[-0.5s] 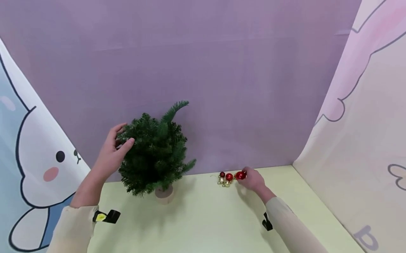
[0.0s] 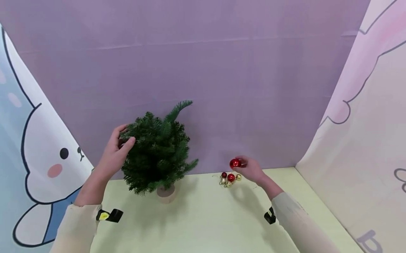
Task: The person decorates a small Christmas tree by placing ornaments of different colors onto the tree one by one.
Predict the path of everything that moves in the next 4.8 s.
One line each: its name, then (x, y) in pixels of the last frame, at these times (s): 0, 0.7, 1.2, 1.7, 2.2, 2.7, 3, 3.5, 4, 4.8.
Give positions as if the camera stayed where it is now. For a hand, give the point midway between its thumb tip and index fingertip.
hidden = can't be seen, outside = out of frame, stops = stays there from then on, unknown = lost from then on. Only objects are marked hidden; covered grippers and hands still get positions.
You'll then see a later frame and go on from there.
large red ball ornament: (235, 164) (231, 161) (222, 161) (209, 157) (198, 155) (193, 153) (190, 151) (187, 149) (183, 149) (183, 151)
left hand: (129, 130) (129, 131) (128, 132) (128, 130) (128, 130) (127, 129) (128, 128) (128, 128) (128, 130) (170, 154)
right hand: (233, 164) (230, 162) (219, 164) (207, 159) (196, 156) (190, 153) (187, 151) (184, 149) (182, 148) (180, 151)

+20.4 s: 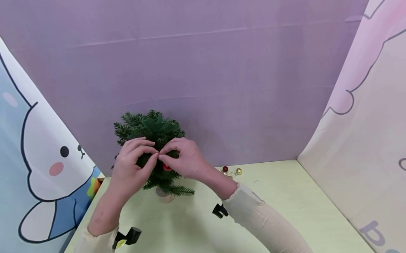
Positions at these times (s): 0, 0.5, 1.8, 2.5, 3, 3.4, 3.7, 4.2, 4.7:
small shiny red ball ornament: (167, 167) (165, 167) (165, 153) (168, 154) (166, 161) (162, 163) (162, 163) hidden hidden
left hand: (155, 155) (157, 154) (156, 142) (158, 141) (159, 145) (154, 145) (151, 143) (155, 137) (147, 136)
right hand: (157, 157) (157, 157) (160, 140) (164, 140) (166, 147) (168, 153) (185, 159) (209, 163) (225, 166)

